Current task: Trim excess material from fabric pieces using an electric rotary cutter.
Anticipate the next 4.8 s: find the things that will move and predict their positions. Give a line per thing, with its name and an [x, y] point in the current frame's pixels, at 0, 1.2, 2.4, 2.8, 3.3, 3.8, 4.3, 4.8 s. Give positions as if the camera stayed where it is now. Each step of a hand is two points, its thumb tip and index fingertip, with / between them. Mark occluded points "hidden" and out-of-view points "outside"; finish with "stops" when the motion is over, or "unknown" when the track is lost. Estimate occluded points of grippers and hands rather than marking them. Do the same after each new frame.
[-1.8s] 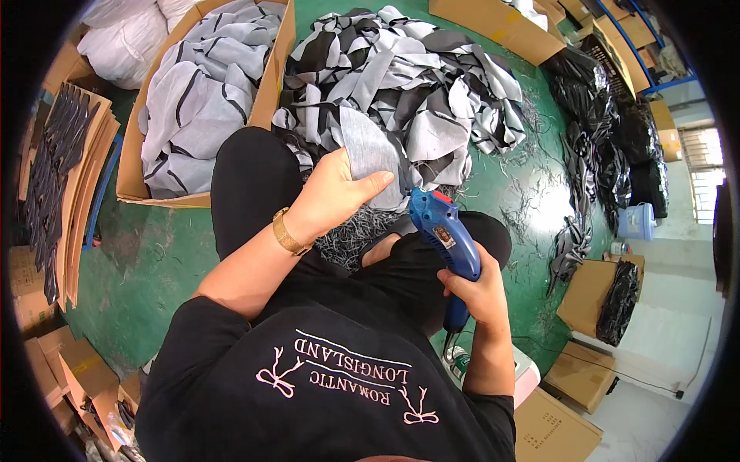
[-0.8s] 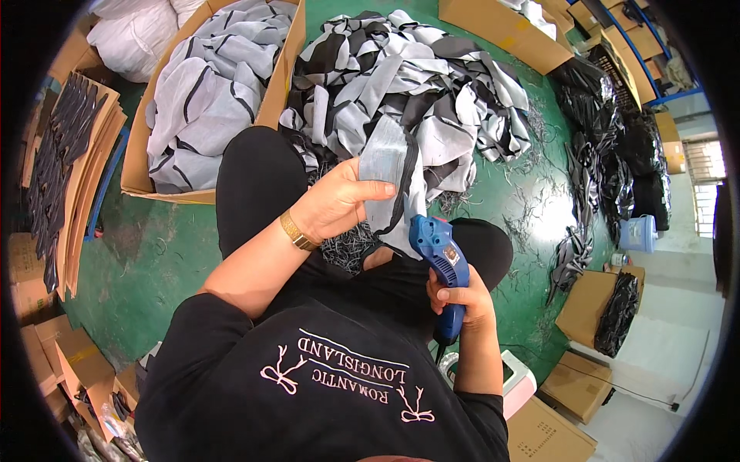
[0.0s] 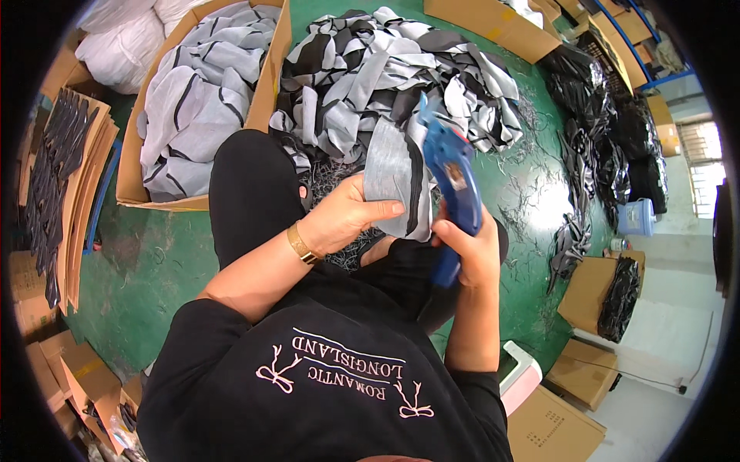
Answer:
blue electric cutter: [456, 179] [439, 252] [436, 228] [428, 235] [432, 234] [432, 234] [467, 186] [499, 171]
gray fabric piece with black stripes: [399, 179] [378, 178] [373, 185] [372, 176] [372, 194] [369, 216] [364, 194] hidden
left hand: [401, 207]/[414, 185] [387, 187]/[393, 166] [371, 170]/[377, 160] [374, 174]/[379, 158] [377, 183]/[383, 170] [369, 210]/[381, 191] [338, 183]/[350, 157] [264, 95]/[263, 84]
right hand: [432, 226]/[441, 208] [435, 293]/[429, 277] [428, 268]/[435, 248] [420, 273]/[427, 254] [427, 274]/[430, 252] [428, 275]/[429, 252] [455, 224]/[451, 208] [492, 198]/[482, 186]

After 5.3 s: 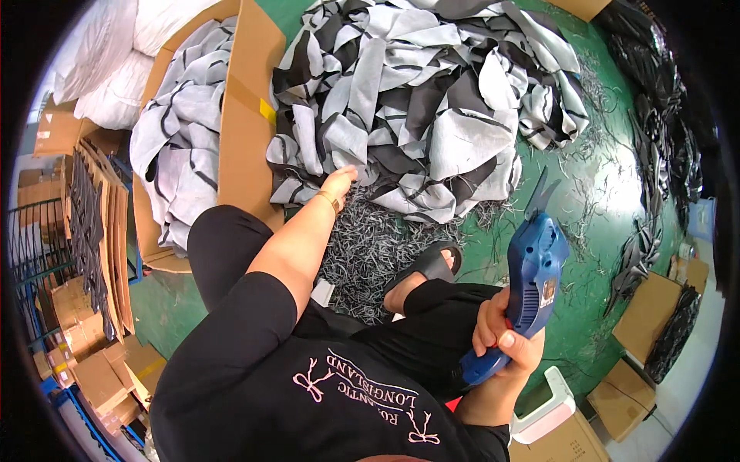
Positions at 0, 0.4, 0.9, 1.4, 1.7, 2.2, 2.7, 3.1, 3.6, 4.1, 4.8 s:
blue electric cutter: [534, 283] [510, 250] [442, 269] [467, 307] [510, 283] [489, 275] [370, 296] [395, 347] [402, 333] [409, 334] [418, 327]
gray fabric piece with black stripes: [345, 141] [337, 132] [363, 306] [366, 359] [377, 323] [333, 332] [309, 296] [283, 267] [283, 268] [311, 280] [309, 288]
left hand: [356, 172]/[353, 167] [336, 145]/[320, 133] [346, 291]/[353, 282] [316, 388]/[346, 363] [297, 362]/[324, 332] [310, 326]/[327, 309] [305, 314]/[322, 295] [297, 282]/[309, 273] [306, 290]/[316, 281] [323, 312]/[331, 298] [310, 293]/[316, 271]
right hand: [509, 338]/[501, 297] [487, 313]/[483, 272] [405, 330]/[440, 277] [422, 346]/[445, 308] [480, 316]/[488, 289] [449, 302]/[463, 278] [357, 339]/[383, 306] [382, 382]/[400, 359] [391, 374]/[403, 349] [393, 377]/[407, 347] [396, 367]/[413, 337]

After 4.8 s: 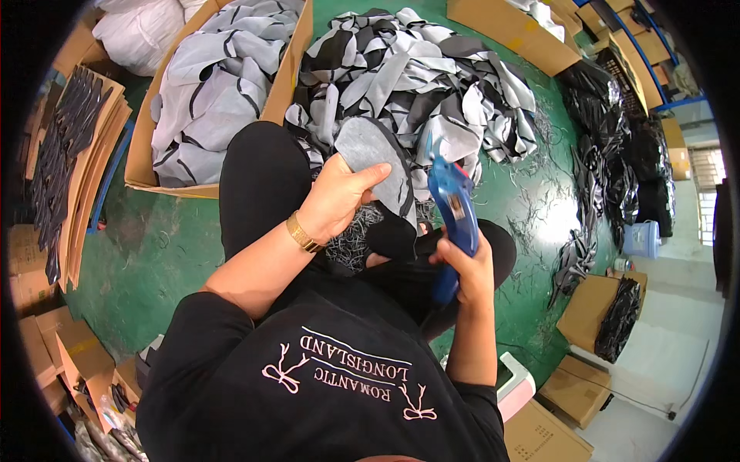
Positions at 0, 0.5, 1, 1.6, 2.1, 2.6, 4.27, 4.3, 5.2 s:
blue electric cutter: [456, 208] [443, 240] [449, 240] [445, 246] [450, 229] [434, 175] [449, 239] [449, 239] [461, 217]
gray fabric piece with black stripes: [379, 171] [376, 166] [385, 172] [384, 171] [388, 191] [392, 216] [390, 195] [390, 195] [395, 204]
left hand: [390, 166]/[392, 156] [387, 169]/[391, 158] [395, 177]/[402, 164] [392, 179]/[401, 168] [392, 204]/[400, 190] [416, 197]/[422, 179] [402, 173]/[398, 155] [402, 174]/[398, 155] [398, 212]/[407, 198]
right hand: [439, 244]/[444, 227] [431, 281]/[435, 261] [438, 284]/[441, 263] [434, 287]/[438, 267] [437, 269]/[440, 248] [418, 220]/[431, 197] [439, 278]/[446, 257] [440, 278]/[446, 258] [443, 257]/[451, 237]

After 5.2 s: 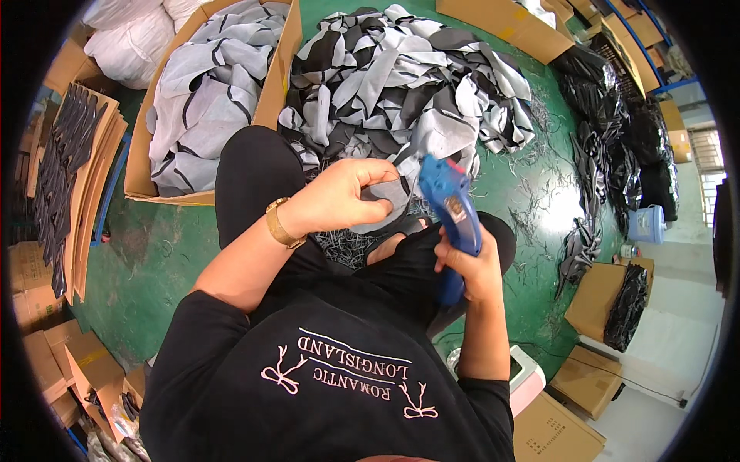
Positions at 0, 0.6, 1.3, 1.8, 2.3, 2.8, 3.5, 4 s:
blue electric cutter: [453, 209] [444, 186] [447, 230] [453, 232] [437, 158] [463, 191] [444, 245] [445, 165]
gray fabric piece with black stripes: [384, 200] [395, 194] [378, 158] [379, 166] [395, 188] [391, 181] [389, 167] [399, 213]
left hand: [387, 207]/[395, 193] [390, 154]/[408, 159] [397, 164]/[402, 151] [390, 179]/[401, 165] [404, 220]/[417, 189] [396, 176]/[404, 162] [393, 178]/[402, 157] [405, 212]/[417, 201]
right hand: [437, 251]/[444, 230] [431, 234]/[436, 209] [436, 274]/[439, 253] [445, 275]/[447, 255] [421, 202]/[436, 182] [446, 228]/[449, 210] [438, 287]/[433, 270] [421, 210]/[439, 188]

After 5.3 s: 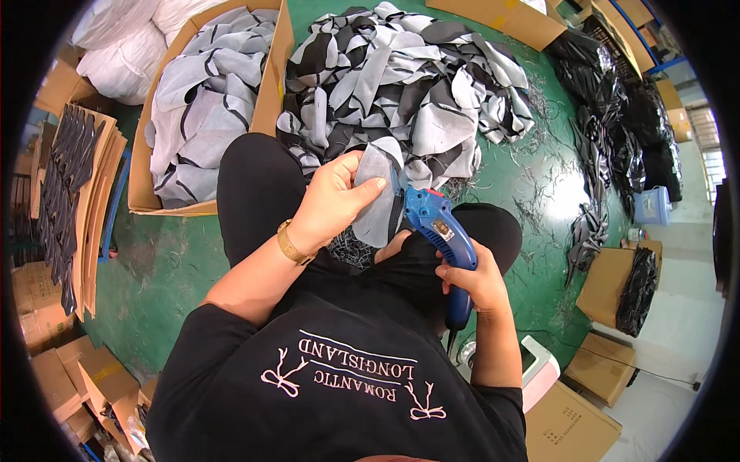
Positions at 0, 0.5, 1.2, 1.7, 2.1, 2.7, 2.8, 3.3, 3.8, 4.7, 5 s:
blue electric cutter: [443, 231] [444, 235] [447, 235] [471, 207] [443, 235] [462, 204] [490, 189] [512, 162] [529, 178] [507, 165] [516, 175]
gray fabric piece with black stripes: [379, 194] [380, 191] [381, 206] [387, 207] [375, 192] [365, 186] [319, 140] hidden hidden hidden hidden
gray fabric piece with black stripes: hidden hidden hidden hidden hidden hidden [408, 170] [408, 170] [404, 190] [381, 192] [373, 201]
left hand: [384, 181]/[389, 167] [386, 179]/[388, 159] [383, 197]/[391, 175] [381, 194]/[393, 185] [378, 172]/[388, 172] [339, 149]/[342, 147] [243, 107]/[249, 107] [352, 115]/[353, 106] [387, 177]/[378, 172] [366, 190]/[351, 202] [367, 209]/[357, 221]
right hand: [440, 271]/[442, 251] [441, 277]/[442, 254] [444, 278]/[444, 256] [457, 255]/[457, 234] [440, 275]/[441, 253] [453, 246]/[452, 224] [475, 230]/[471, 209] [506, 194]/[494, 181] [520, 188]/[510, 194] [498, 190]/[489, 181] [509, 192]/[498, 189]

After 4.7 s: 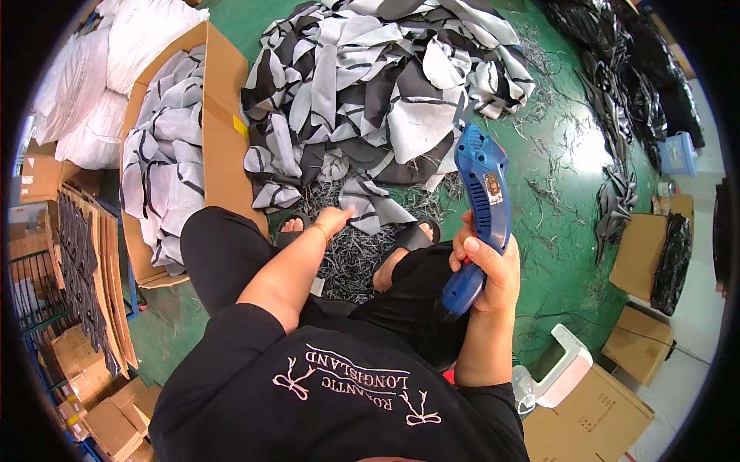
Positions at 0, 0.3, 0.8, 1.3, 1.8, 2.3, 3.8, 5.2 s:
blue electric cutter: [487, 194] [504, 201] [496, 189] [411, 179] [396, 221] [344, 240] [384, 290] [387, 293]
gray fabric piece with black stripes: [372, 207] [371, 211] [386, 174] [340, 225] [333, 321] [299, 250] [264, 243] [279, 245]
left hand: [356, 208]/[344, 223] [365, 224]/[359, 236] [373, 179]/[377, 175] [320, 243]/[341, 189] [261, 324]/[308, 273] [291, 257]/[322, 249] [290, 271]/[294, 256] [280, 245]/[278, 216]
right hand: [470, 241]/[467, 215] [486, 243]/[481, 222] [477, 231]/[477, 212] [389, 237]/[413, 199] [391, 283]/[389, 242] [336, 290]/[359, 252] [387, 339]/[389, 310] [388, 339]/[391, 312]

